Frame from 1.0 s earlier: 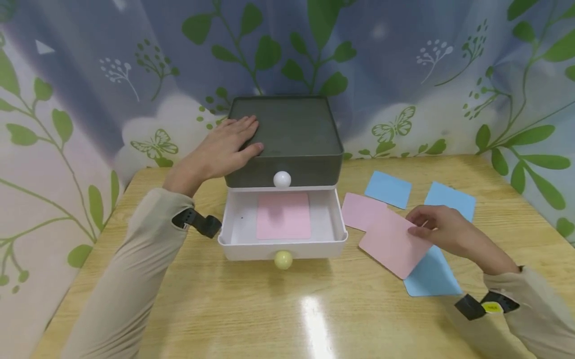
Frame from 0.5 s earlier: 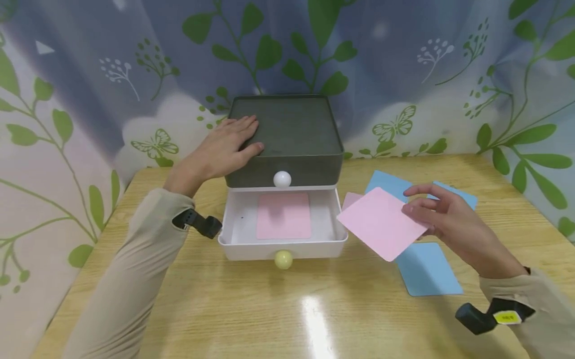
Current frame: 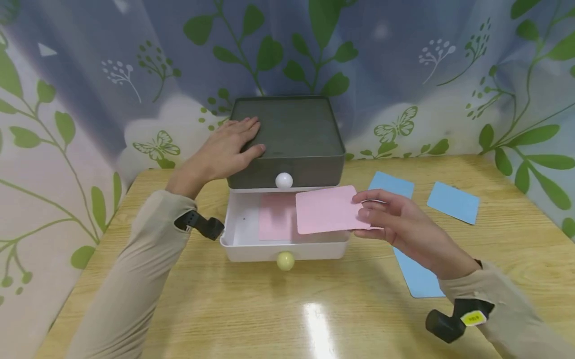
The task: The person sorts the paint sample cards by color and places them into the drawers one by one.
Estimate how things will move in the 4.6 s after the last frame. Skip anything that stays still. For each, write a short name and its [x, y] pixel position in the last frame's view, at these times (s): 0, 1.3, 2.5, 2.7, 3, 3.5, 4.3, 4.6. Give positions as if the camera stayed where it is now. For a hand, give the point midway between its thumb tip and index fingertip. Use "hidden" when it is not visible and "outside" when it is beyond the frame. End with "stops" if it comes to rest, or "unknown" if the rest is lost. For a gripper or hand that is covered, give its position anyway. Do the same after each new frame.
pink paint sample card: [331, 209] [291, 220] stops
pink paint sample card: hidden [365, 213] [369, 226] [370, 227] [374, 217] [384, 202] [353, 217] [302, 220]
right hand: [354, 209] [370, 213] [376, 226] [380, 220] [387, 207] [403, 195] [373, 196] [363, 194]

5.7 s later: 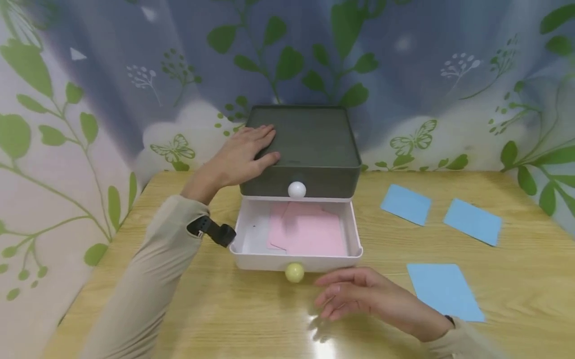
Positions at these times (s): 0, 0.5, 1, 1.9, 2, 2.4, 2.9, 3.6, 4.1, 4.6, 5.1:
pink paint sample card: [314, 234] [314, 234] [314, 234] [321, 217] [319, 213] hidden hidden hidden hidden hidden hidden
white drawer with yellow knob: [296, 240] [296, 240] [296, 241] [295, 227] [295, 223] [296, 216] [296, 209] stops
yellow-green drawer with gray knob: hidden hidden hidden hidden hidden [293, 229] [293, 229] [293, 229] [301, 228] [297, 228] [295, 245]
right hand: [324, 282] [294, 285] [290, 286] [287, 259] [287, 252] [289, 237] [288, 226] [293, 242] [293, 242] [289, 246] [289, 274]

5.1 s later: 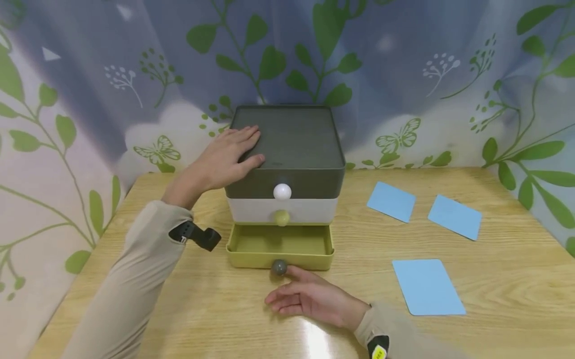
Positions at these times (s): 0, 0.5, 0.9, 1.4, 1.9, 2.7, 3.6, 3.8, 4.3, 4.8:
yellow-green drawer with gray knob: [280, 247] [285, 265] stops
blue paint sample card: [428, 286] [428, 286] [428, 286] [428, 286] [428, 286] [428, 286] [415, 281] [406, 265] [372, 255] [320, 250]
right hand: [276, 275] [282, 309] [281, 317] [280, 313] [282, 314] [403, 265] [412, 253] [406, 243] [383, 243] [351, 241]

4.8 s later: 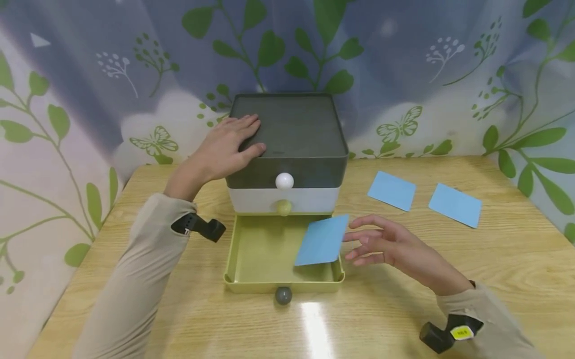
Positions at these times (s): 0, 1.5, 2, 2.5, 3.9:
blue paint sample card: [323, 240] [271, 248] stops
blue paint sample card: [455, 205] [451, 209] [446, 229] [441, 250] [318, 255]
right hand: [353, 231] [448, 209] unknown

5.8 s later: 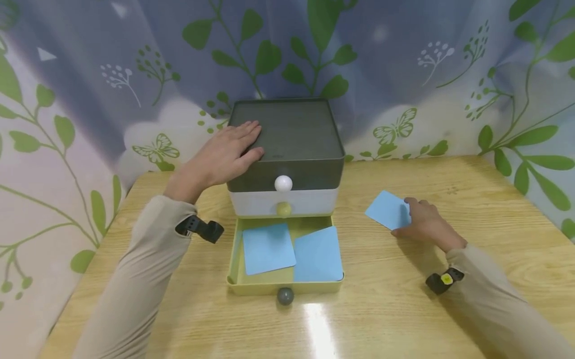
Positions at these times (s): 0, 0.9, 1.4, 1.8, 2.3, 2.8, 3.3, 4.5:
blue paint sample card: [390, 211] [388, 230] [389, 223] [381, 220] [355, 240] [335, 240] [321, 247] [297, 257]
right hand: [394, 215] [396, 223] [400, 218] [394, 219] [368, 231] [345, 231] [333, 235] [312, 261]

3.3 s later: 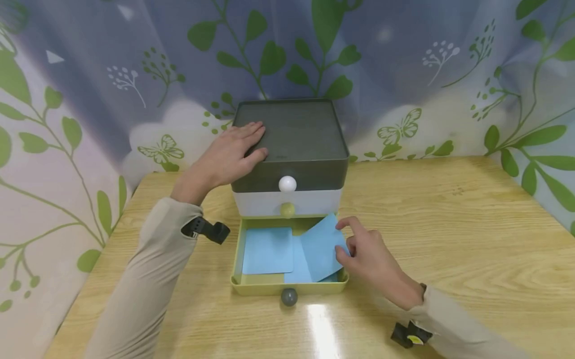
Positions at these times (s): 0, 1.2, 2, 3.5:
yellow-green drawer with gray knob: [289, 258] [289, 258] [289, 258] [290, 230]
blue paint sample card: [324, 247] [301, 258] [301, 258] hidden
right hand: [337, 235] [316, 262] [285, 319] [285, 247]

